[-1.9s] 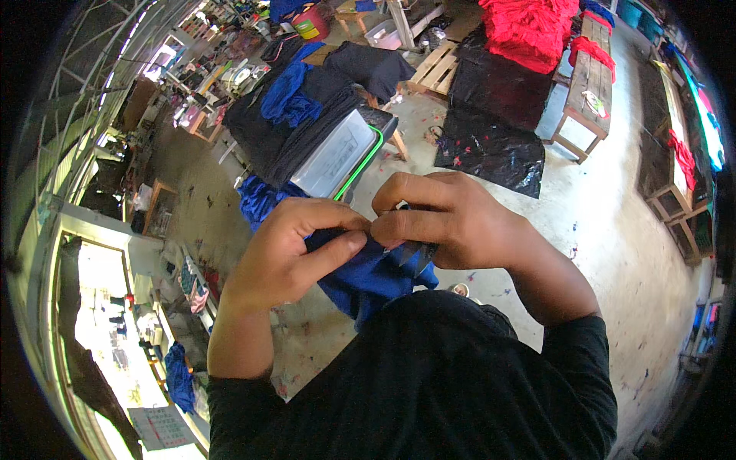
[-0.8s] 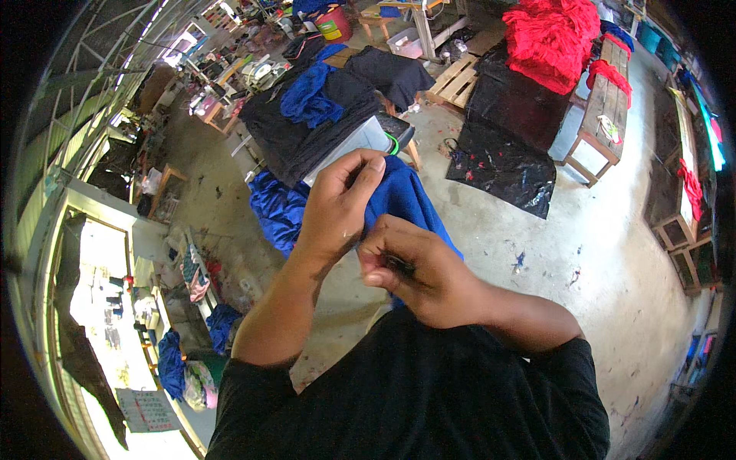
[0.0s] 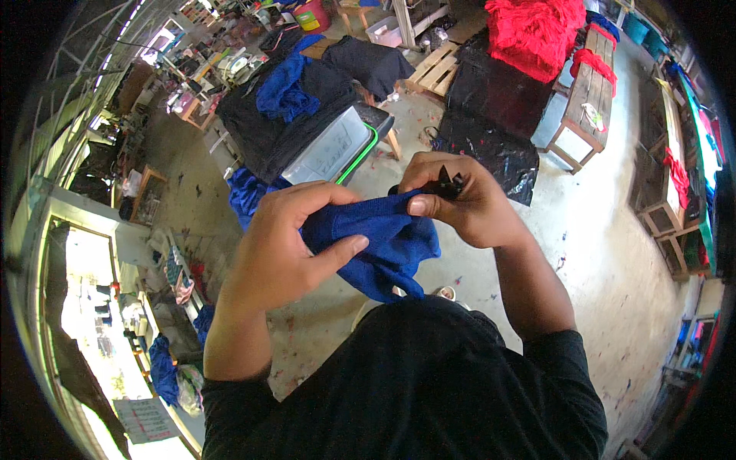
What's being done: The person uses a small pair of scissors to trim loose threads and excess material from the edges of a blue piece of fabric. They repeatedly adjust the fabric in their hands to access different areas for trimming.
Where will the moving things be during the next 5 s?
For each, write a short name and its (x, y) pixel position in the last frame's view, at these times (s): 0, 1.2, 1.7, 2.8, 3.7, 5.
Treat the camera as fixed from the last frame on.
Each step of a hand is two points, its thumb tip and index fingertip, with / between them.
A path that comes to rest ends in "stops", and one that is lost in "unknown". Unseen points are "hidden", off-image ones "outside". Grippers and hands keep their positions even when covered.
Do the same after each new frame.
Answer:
blue garment: (382, 242) (281, 193) (270, 157) (364, 151) (359, 129) (330, 182)
small black thread snips: (444, 186) (348, 139) (326, 149) (407, 163) (358, 142) (362, 191)
left hand: (358, 234)/(349, 208) (257, 198)/(261, 189) (242, 147)/(238, 140) (351, 148)/(344, 137) (339, 139)/(343, 134) (326, 171)/(332, 164)
right hand: (406, 210)/(405, 205) (323, 163)/(324, 158) (316, 139)/(306, 129) (384, 160)/(392, 145) (370, 125)/(346, 160) (363, 175)/(353, 195)

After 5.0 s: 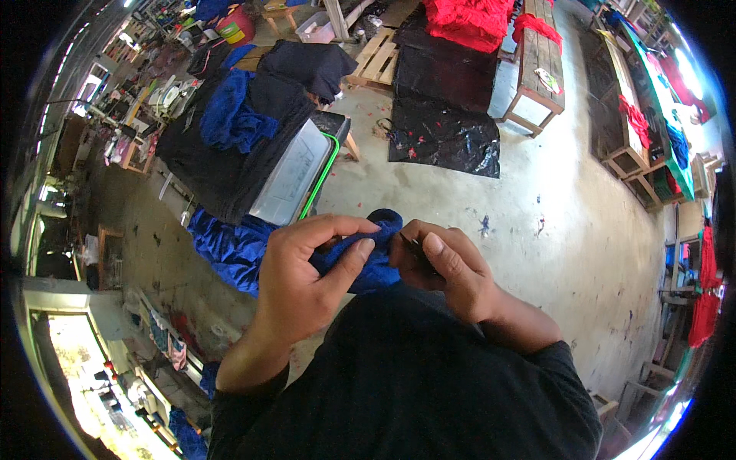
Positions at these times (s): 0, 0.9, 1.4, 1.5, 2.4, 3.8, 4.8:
blue garment: (375, 255) (365, 269) (359, 253) (359, 252) (349, 243) (367, 223) (388, 223)
small black thread snips: (421, 259) (376, 243) (394, 212) (408, 209) (387, 236) (471, 269) (401, 255)
left hand: (366, 242)/(368, 230) (350, 244)/(359, 236) (344, 235)/(343, 227) (345, 237)/(341, 228) (349, 223)/(352, 211) (341, 267)/(347, 279) (360, 236)/(363, 230)
right hand: (425, 242)/(403, 261) (385, 245)/(383, 249) (362, 245)/(358, 211) (366, 239)/(369, 207) (390, 204)/(379, 253) (436, 236)/(428, 229) (411, 225)/(377, 272)

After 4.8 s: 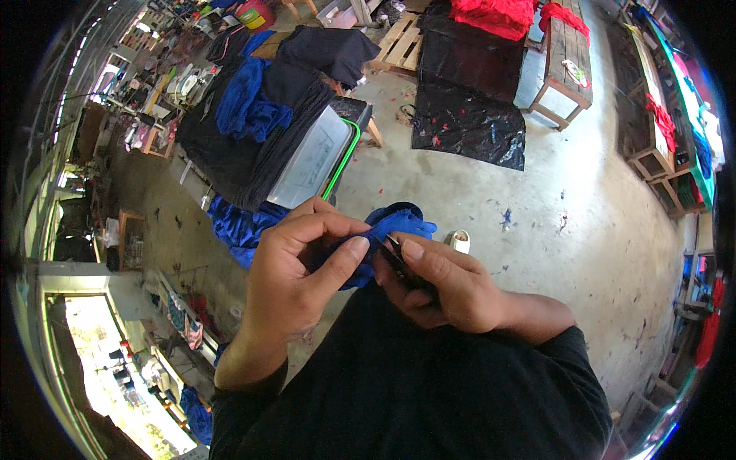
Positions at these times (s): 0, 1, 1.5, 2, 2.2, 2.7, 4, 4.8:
blue garment: (389, 230) (373, 246) (373, 257) (368, 245) (366, 241) (361, 248) (360, 265) (375, 236)
small black thread snips: (399, 264) (426, 257) (417, 226) (375, 279) (368, 274) (368, 271) (412, 233) (382, 255)
left hand: (358, 243)/(362, 236) (350, 249)/(352, 244) (365, 268)/(354, 256) (349, 254)/(343, 246) (344, 257)/(339, 245) (337, 269)/(336, 252) (347, 275)/(347, 255) (354, 252)/(353, 238)
right hand: (411, 235)/(375, 280) (401, 241)/(393, 231) (390, 250)/(386, 238) (387, 257)/(372, 301) (379, 253)/(358, 295) (387, 251)/(374, 292) (387, 258)/(391, 244) (387, 264)/(372, 273)

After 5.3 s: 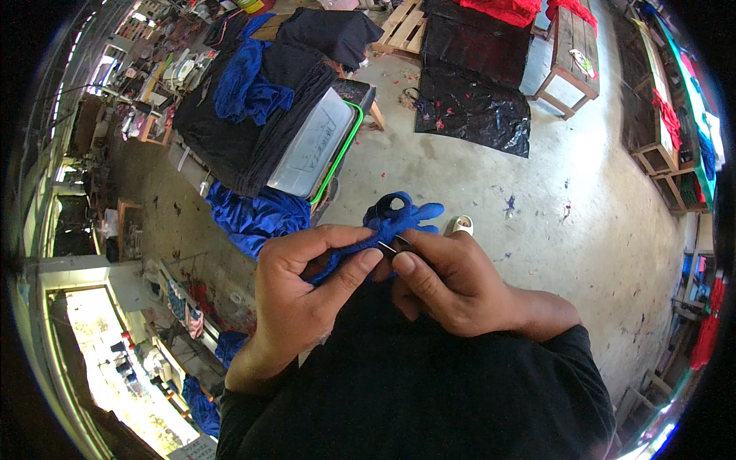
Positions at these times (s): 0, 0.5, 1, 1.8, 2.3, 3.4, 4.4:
blue garment: (391, 224) (389, 239) (363, 244) (378, 247) (384, 249) (380, 279) (347, 315)
small black thread snips: (398, 247) (418, 240) (438, 233) (538, 158) (429, 280) (407, 296) hidden
left hand: (374, 254)/(370, 235) (371, 254)/(369, 239) (367, 251)/(366, 236) (362, 253)/(359, 241) (370, 301)/(369, 287) (329, 266)/(330, 261) (389, 224)/(389, 216)
right hand: (399, 261)/(399, 282) (399, 286)/(398, 280) (378, 259)/(391, 229) (487, 162)/(499, 157) (406, 309)/(412, 291) (405, 282)/(410, 309) (361, 309)/(367, 310)

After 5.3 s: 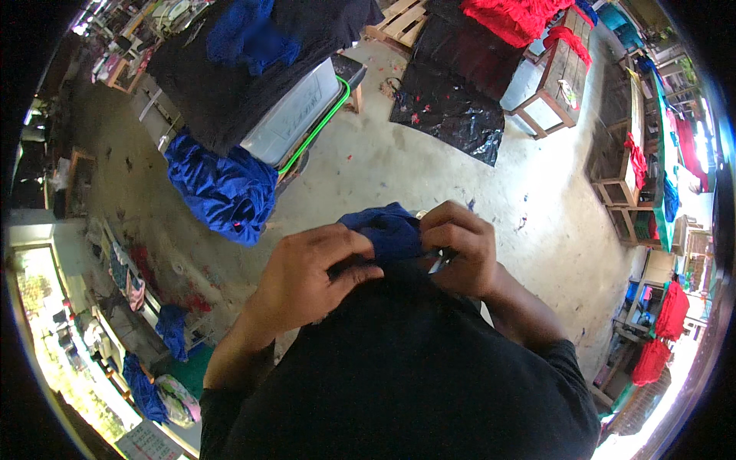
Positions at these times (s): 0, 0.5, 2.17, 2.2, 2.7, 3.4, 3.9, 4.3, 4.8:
blue garment: (385, 233) (383, 216) (351, 220) (349, 230) (211, 206) (170, 170) (213, 182) stops
blue garment: (250, 37) (250, 37) (250, 37) (250, 37) (250, 37) (250, 37) (250, 37) (234, 25) (328, 190)
small black thread snips: (439, 262) (502, 211) (359, 139) (349, 158) (112, 107) hidden hidden (245, 0) (456, 188)
left hand: (376, 274)/(366, 250) (401, 241)/(421, 223) (312, 213)/(327, 233) (310, 220)/(323, 241) (167, 273)/(156, 267) (168, 245)/(163, 236) (252, 267)/(256, 262) (203, 198)/(221, 196) (294, 157)/(331, 138)
right hand: (421, 259)/(425, 246) (469, 198)/(480, 191) (346, 182)/(313, 157) (340, 198)/(304, 178) (125, 154)/(120, 144) (206, 158)/(199, 161) (242, 87)/(237, 81) (232, 24)/(241, 22) (437, 196)/(426, 197)

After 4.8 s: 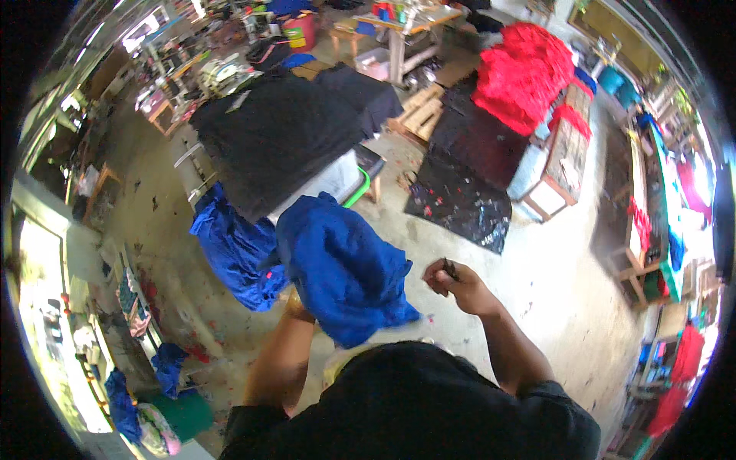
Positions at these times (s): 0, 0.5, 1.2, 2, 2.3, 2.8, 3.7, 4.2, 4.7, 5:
blue garment: (343, 267) (467, 320) (543, 370) (538, 351) (528, 383) (540, 374) (554, 373) (527, 385) (511, 365) (526, 351)
small black thread snips: (450, 270) (540, 302) (567, 333) (570, 306) (584, 310) (576, 312) (589, 326) (542, 375) (563, 373) (514, 425)
left hand: (318, 236)/(349, 224) (429, 363)/(435, 323) (527, 375)/(540, 331) (513, 359)/(503, 352) (523, 394)/(491, 392) (496, 421)/(495, 408) (531, 381)/(527, 370) (541, 367)/(524, 368) (518, 353)/(502, 350) (514, 347)/(495, 345)
right hand: (433, 276)/(425, 278) (514, 315)/(517, 303) (556, 337)/(566, 335) (554, 327)/(562, 309) (568, 344)/(566, 326) (566, 335)/(553, 332) (569, 348)/(566, 339) (534, 366)/(547, 360) (533, 395)/(546, 386) (496, 426)/(507, 427)

